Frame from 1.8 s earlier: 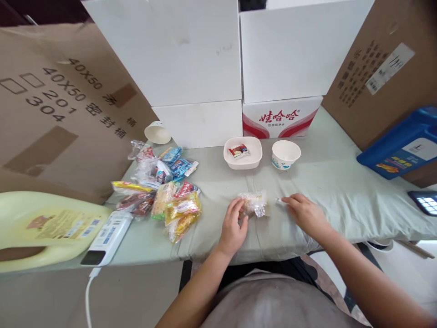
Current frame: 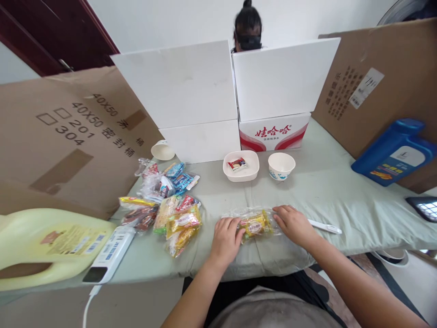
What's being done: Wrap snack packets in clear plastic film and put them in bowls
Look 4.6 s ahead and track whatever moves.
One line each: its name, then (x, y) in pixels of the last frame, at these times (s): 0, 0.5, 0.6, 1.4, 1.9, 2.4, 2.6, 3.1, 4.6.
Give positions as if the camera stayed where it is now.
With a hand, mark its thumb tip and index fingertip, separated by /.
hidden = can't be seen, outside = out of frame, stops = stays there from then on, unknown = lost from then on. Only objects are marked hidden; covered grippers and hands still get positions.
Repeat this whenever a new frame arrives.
yellow snack packet with white label: (255, 224) (250, 226) (250, 226) (250, 167) (246, 170) stops
clear plastic film sheet: (254, 223) (254, 238) (253, 237) (252, 237) (256, 238) (257, 239) (261, 243) (256, 234) (263, 226)
left hand: (243, 228)/(243, 221) (242, 276)/(242, 262) (241, 257)/(244, 251) (253, 186)/(256, 178) (235, 224)/(239, 221) (223, 267)/(231, 268) (225, 253)/(230, 256) (225, 226)/(225, 220) (254, 238)/(257, 217)
right hand: (274, 216)/(270, 212) (286, 273)/(281, 262) (281, 255)/(276, 249) (269, 225)/(265, 213) (274, 220)/(273, 206) (301, 265)/(288, 252) (299, 248)/(295, 251) (288, 229)/(283, 218) (294, 206)/(291, 201)

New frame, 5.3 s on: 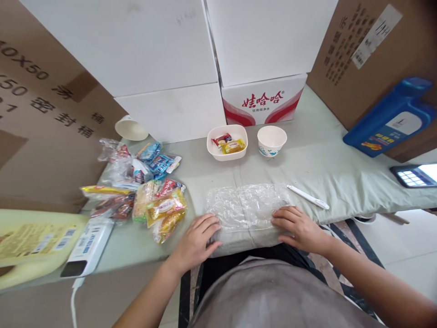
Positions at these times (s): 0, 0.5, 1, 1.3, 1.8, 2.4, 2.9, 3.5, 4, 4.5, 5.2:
clear plastic film sheet: (247, 207) (248, 201) (252, 199) (248, 200) (257, 209) (258, 212) (243, 201) (251, 200) (246, 198) (252, 204) (254, 199)
left hand: (218, 238)/(221, 230) (212, 204)/(215, 201) (226, 197)/(226, 195) (257, 220)/(255, 198) (242, 213)/(240, 206) (259, 240)/(259, 216) (259, 234)/(264, 220) (242, 204)/(243, 201) (242, 202)/(245, 194) (245, 207)/(250, 195) (247, 205)/(248, 203)
right hand: (279, 236)/(271, 222) (283, 194)/(280, 192) (281, 187)/(280, 185) (257, 219)/(253, 195) (296, 233)/(283, 225) (269, 208)/(261, 208) (244, 188)/(240, 184) (250, 178)/(249, 173) (251, 235)/(246, 204) (261, 215)/(255, 215) (264, 183)/(262, 179)

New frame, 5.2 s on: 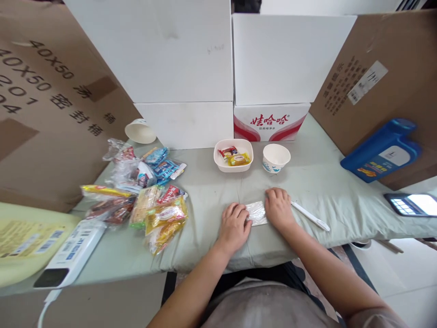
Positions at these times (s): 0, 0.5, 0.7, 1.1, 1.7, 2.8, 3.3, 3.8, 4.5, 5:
clear plastic film sheet: (256, 213) (265, 180) (270, 154) (272, 160) hidden hidden hidden hidden hidden hidden
golden yellow cake packet: (166, 214) (166, 214) (166, 214) (166, 214) (176, 213) (253, 216) (243, 212) (242, 212) (244, 213) (236, 138)
clear plastic film sheet: (166, 214) (166, 214) (166, 214) (166, 214) (176, 213) (258, 210) (242, 212) (242, 208) (244, 228) (235, 221)
white pen-shaped cutter: (310, 216) (310, 216) (310, 216) (310, 216) (304, 212) (296, 208) (305, 210) stops
left hand: (248, 220)/(250, 217) (244, 218)/(246, 216) (244, 217)/(246, 216) (245, 216)/(247, 216) (179, 217)/(168, 213) (245, 225)/(246, 217) (194, 227)/(193, 225) (224, 222)/(229, 221) (237, 219)/(244, 205) (231, 146)/(231, 136)
right hand: (267, 198)/(265, 193) (269, 185)/(264, 186) (275, 158)/(271, 156) (269, 161)/(269, 160) (301, 216)/(298, 205) (298, 210)/(291, 201) (267, 225)/(262, 223) (262, 213)/(258, 206) (259, 209)/(252, 203) (258, 210)/(252, 205)

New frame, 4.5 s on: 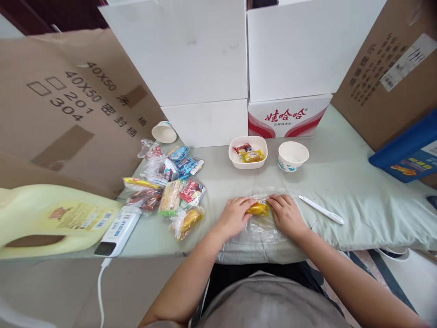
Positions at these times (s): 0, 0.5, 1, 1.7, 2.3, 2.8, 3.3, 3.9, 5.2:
golden yellow cake packet: (257, 209) (250, 135) (254, 147) stops
clear plastic film sheet: (257, 223) (248, 216) (255, 225) (251, 217) (259, 211) (258, 207) (260, 209) (260, 211) (254, 208)
left hand: (250, 214)/(258, 201) (245, 143)/(245, 133) (283, 205)/(283, 199) (233, 247)/(233, 239) (225, 222)/(221, 204) (228, 206)/(227, 191) (267, 222)/(270, 202) (257, 244)/(260, 214) (256, 219)/(255, 200)
right hand: (273, 206)/(266, 200) (272, 207)/(266, 201) (271, 208)/(268, 199) (278, 236)/(272, 218) (300, 232)/(297, 232) (294, 206)/(298, 194) (297, 208)/(293, 196) (272, 215)/(278, 194) (258, 225)/(257, 202)

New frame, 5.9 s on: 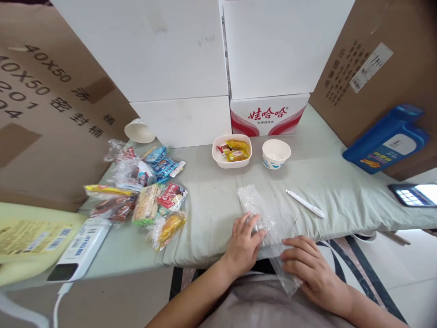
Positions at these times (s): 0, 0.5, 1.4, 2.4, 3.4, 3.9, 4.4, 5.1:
clear plastic film sheet: (266, 232) (250, 209) (253, 211) (257, 220) (254, 204) (270, 150) (275, 155) hidden
left hand: (260, 241)/(267, 234) (252, 237)/(250, 211) (245, 204)/(252, 194) (253, 208)/(256, 200) (245, 207)/(243, 202) (237, 200)/(240, 200) (237, 200)/(240, 200) (177, 194)/(170, 192)
right hand: (298, 267)/(283, 272) (254, 196)/(247, 189) (255, 252)/(252, 221) (263, 242)/(258, 241) (263, 189)/(262, 187) (273, 152)/(270, 149) (263, 151)/(266, 149) (299, 209)/(300, 199)

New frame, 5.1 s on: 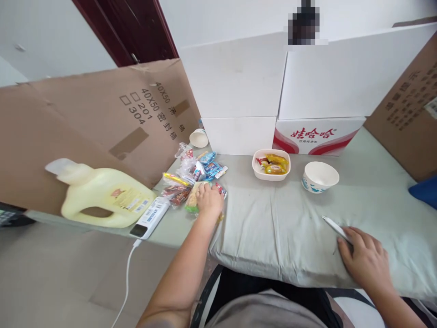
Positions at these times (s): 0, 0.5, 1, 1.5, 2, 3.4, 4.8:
red and white snack packet: (218, 190) (290, 228) (286, 228) (285, 230) (293, 234) (280, 227) (262, 162)
clear plastic film sheet: (218, 190) (291, 226) (287, 225) (285, 227) (293, 231) (280, 238) (268, 233)
white pen-shaped cutter: (340, 231) (339, 234) (336, 229) (358, 240) stops
left hand: (220, 192)/(214, 188) (290, 246)/(295, 242) (280, 233)/(275, 213) (272, 230)/(271, 206) (264, 224)/(268, 224) (266, 217)/(267, 214) (260, 208)/(256, 195)
right hand: (340, 237)/(341, 228) (344, 238)/(340, 231) (339, 232)/(333, 227) (290, 222)/(288, 221) (324, 229)/(321, 227) (293, 274)/(287, 262) (278, 227)/(279, 206)

